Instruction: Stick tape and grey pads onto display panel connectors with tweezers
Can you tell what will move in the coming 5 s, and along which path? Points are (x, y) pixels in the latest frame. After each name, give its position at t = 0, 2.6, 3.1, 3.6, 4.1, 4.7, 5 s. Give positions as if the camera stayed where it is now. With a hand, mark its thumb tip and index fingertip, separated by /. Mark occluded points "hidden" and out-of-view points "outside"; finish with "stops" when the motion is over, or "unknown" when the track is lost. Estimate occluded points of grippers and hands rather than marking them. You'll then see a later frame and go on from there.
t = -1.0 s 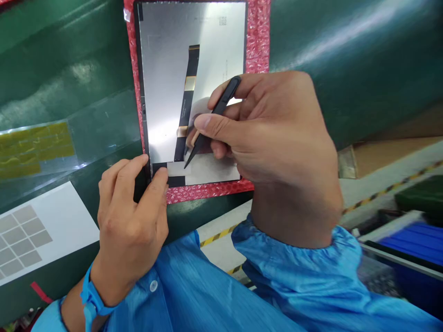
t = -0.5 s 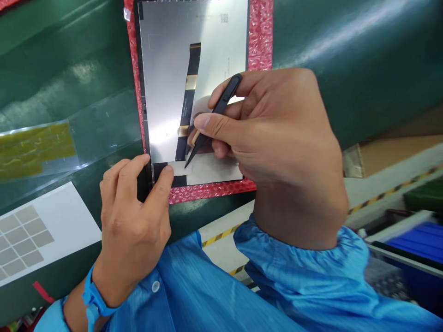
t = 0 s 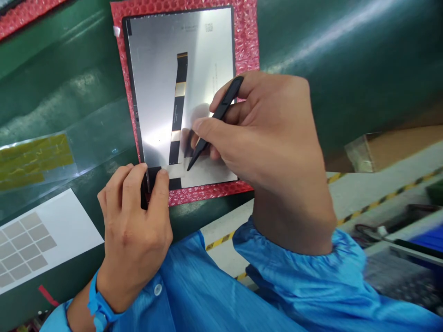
black tweezers: (215, 120) hidden (132, 145) (128, 141) (222, 156) (191, 180) (33, 178)
display panel on pink bubble wrap: (15, 7) (15, 7) outside hidden hidden (151, 177) (151, 177)
left hand: (155, 194)/(163, 173) outside outside outside unknown

